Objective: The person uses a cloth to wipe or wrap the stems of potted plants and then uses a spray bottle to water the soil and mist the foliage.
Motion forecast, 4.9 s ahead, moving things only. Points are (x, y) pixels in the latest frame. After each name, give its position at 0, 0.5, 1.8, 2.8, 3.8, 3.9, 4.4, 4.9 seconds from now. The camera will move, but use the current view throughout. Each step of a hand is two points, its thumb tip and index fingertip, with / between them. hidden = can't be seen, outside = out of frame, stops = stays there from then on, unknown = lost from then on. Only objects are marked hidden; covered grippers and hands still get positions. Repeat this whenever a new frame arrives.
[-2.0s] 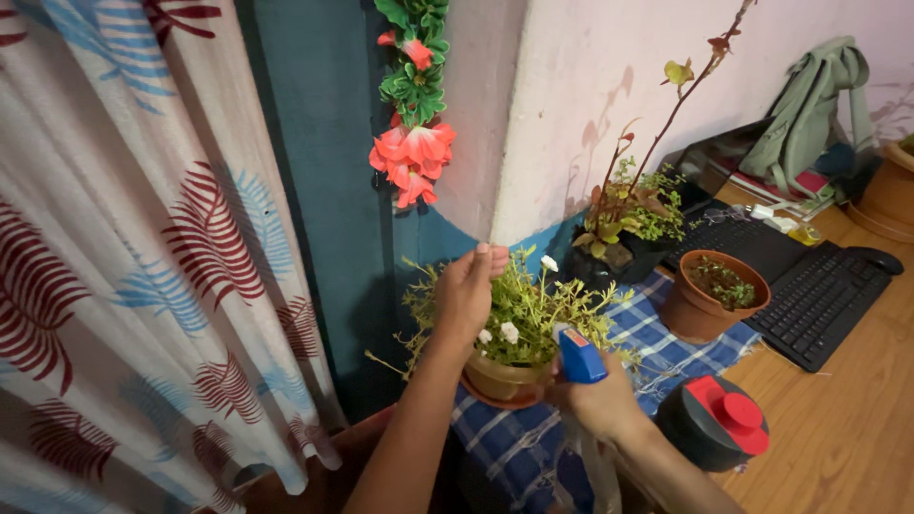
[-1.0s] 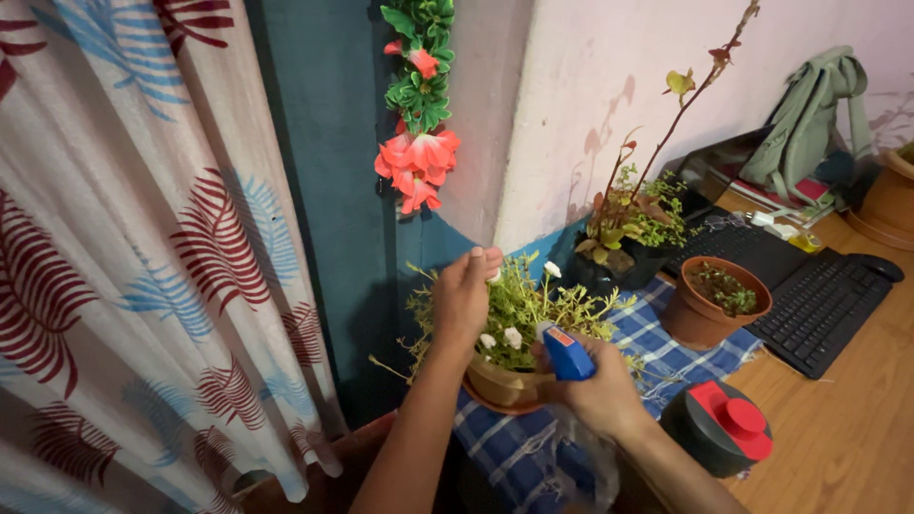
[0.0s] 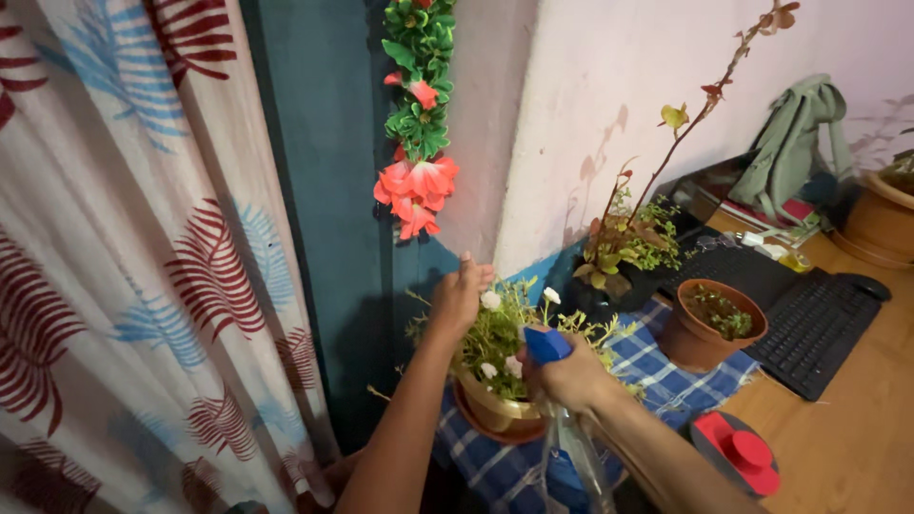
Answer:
clear spray bottle with blue nozzle: (566, 431) (552, 413) (556, 408) (576, 439) (696, 303) (695, 328) (659, 351) (664, 353)
left hand: (466, 254)/(490, 270) (455, 257)/(494, 268) (460, 252)/(502, 271) (495, 270)/(504, 244) (547, 311)/(534, 289) (551, 312)/(543, 284) (538, 316)/(546, 283) (537, 312)/(545, 283)
right hand: (527, 372)/(522, 362) (523, 372)/(512, 349) (528, 361)/(519, 339) (558, 411)/(553, 377) (654, 267)/(636, 247) (642, 299)/(627, 279) (590, 325)/(581, 308) (604, 343)/(593, 324)

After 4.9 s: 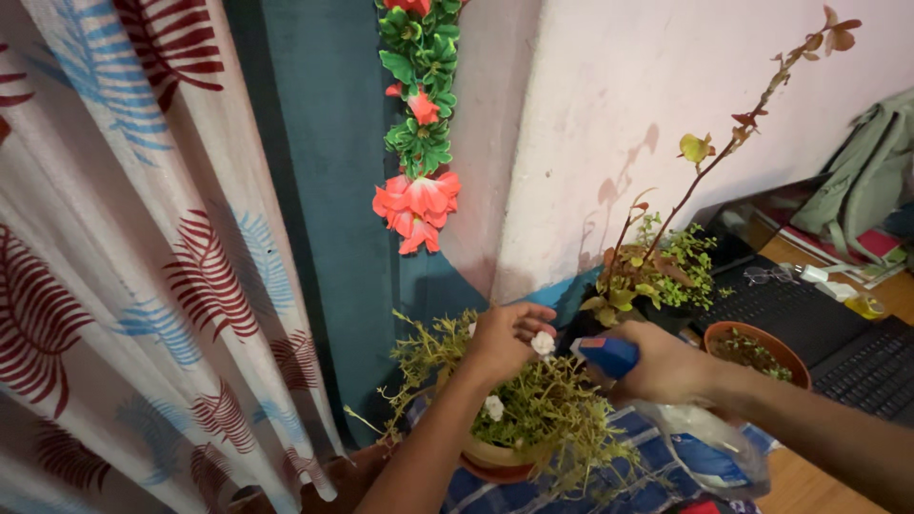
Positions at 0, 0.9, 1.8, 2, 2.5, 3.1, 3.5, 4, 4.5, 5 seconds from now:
clear spray bottle with blue nozzle: (674, 420) (693, 426) (662, 372) (606, 487) outside outside outside outside outside outside
left hand: (539, 349)/(552, 318) (539, 349)/(551, 315) (515, 378)/(525, 361) (497, 416)/(518, 387) (509, 386)/(523, 382) (483, 361)/(506, 358) (484, 360)/(510, 356) (459, 354)/(484, 332) (461, 350)/(483, 328) (473, 346)/(494, 321)
right hand: (606, 397)/(597, 373) (629, 404)/(611, 372) (625, 312)/(635, 270) (566, 419)/(566, 377) (540, 492)/(562, 471) (480, 497)/(493, 467) (473, 483)/(495, 462) (460, 483)/(473, 461) (504, 460)/(529, 440) (500, 454)/(514, 439)

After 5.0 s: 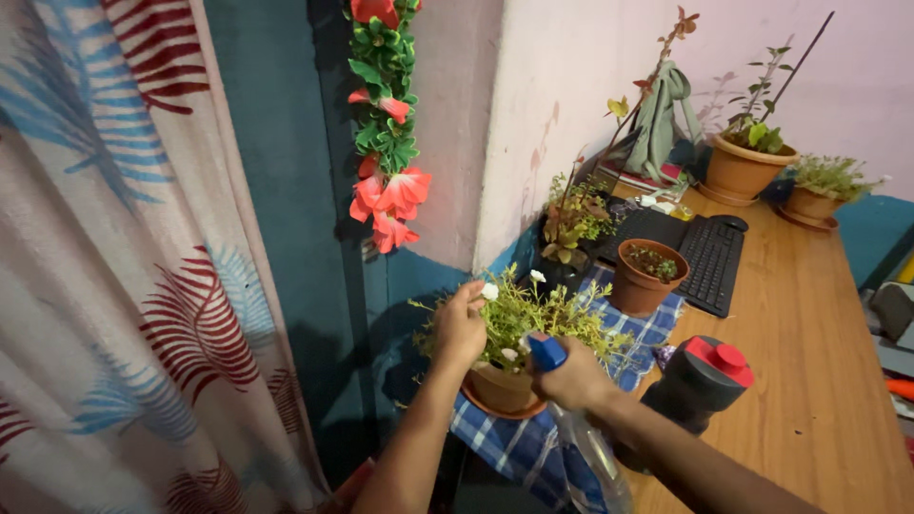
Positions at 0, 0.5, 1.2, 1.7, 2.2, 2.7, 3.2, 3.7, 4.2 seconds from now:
clear spray bottle with blue nozzle: (571, 425) (605, 446) (600, 442) (592, 426) (540, 387) (440, 391) (435, 358) (445, 340) (460, 332)
left hand: (470, 311)/(480, 283) (471, 304)/(481, 276) (473, 304)/(481, 277) (466, 318)/(474, 294) (549, 363)/(526, 310) (486, 332)/(463, 326) (468, 322)/(451, 315) (483, 316)/(463, 308) (490, 329)/(472, 310)
right hand: (534, 380)/(538, 365) (564, 418)/(564, 389) (564, 400)/(580, 374) (558, 403)/(570, 379) (539, 296)/(529, 318) (514, 291)/(508, 294) (533, 250)/(537, 261) (534, 250)/(534, 258) (563, 244)/(556, 252)

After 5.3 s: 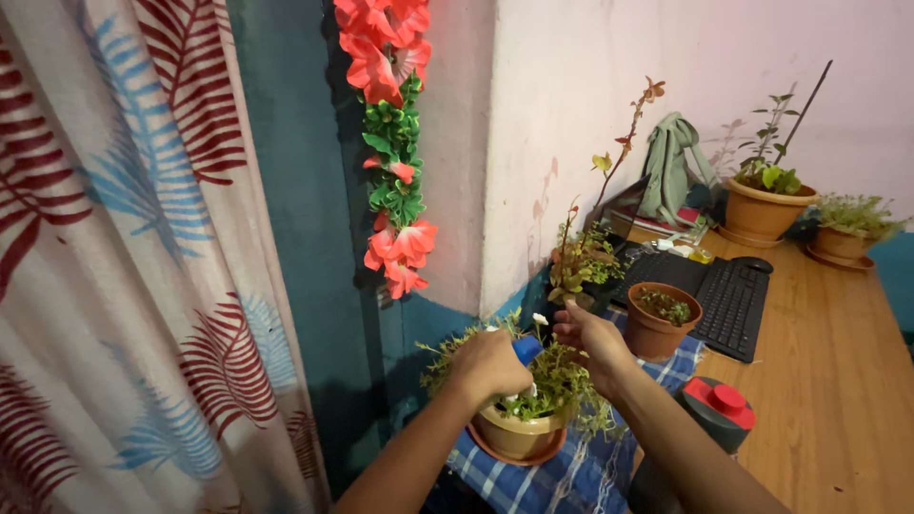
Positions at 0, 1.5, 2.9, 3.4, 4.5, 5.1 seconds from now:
clear spray bottle with blue nozzle: (493, 377) (467, 368) (449, 397) (453, 392) (422, 408) (433, 450)
left hand: (521, 388)/(505, 366) (489, 362)/(475, 350) (514, 379)/(499, 359) (526, 373)/(509, 352) (491, 389)/(481, 374) (500, 422)/(481, 405)
right hand: (571, 303)/(556, 318) (564, 291)/(548, 313) (531, 279)/(526, 301) (534, 278)/(530, 302) (505, 309)/(508, 334) (513, 311)/(510, 335)

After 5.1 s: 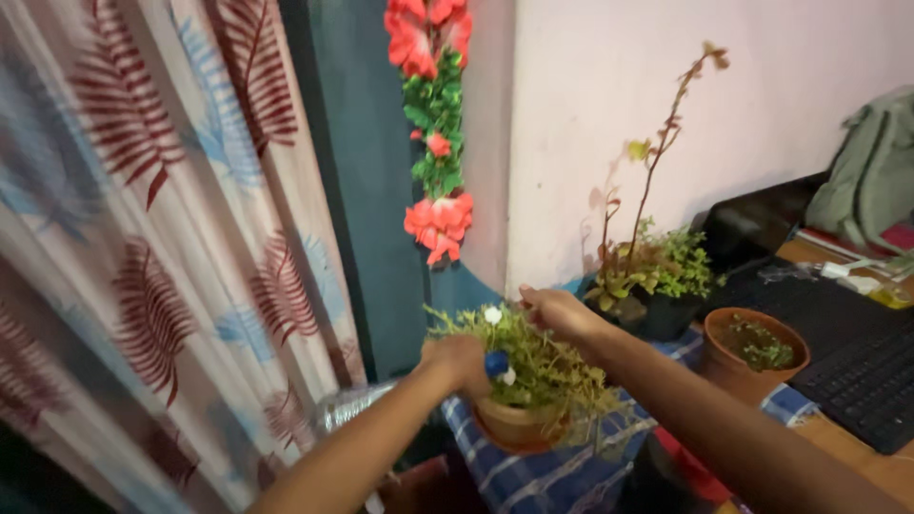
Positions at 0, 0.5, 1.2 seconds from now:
clear spray bottle with blue nozzle: (407, 393) (468, 383) outside
left hand: (476, 389)/(469, 369) (502, 345)/(494, 326) (664, 473)/(644, 419)
right hand: (525, 289)/(521, 313) (557, 315)/(547, 303) outside/(758, 465)

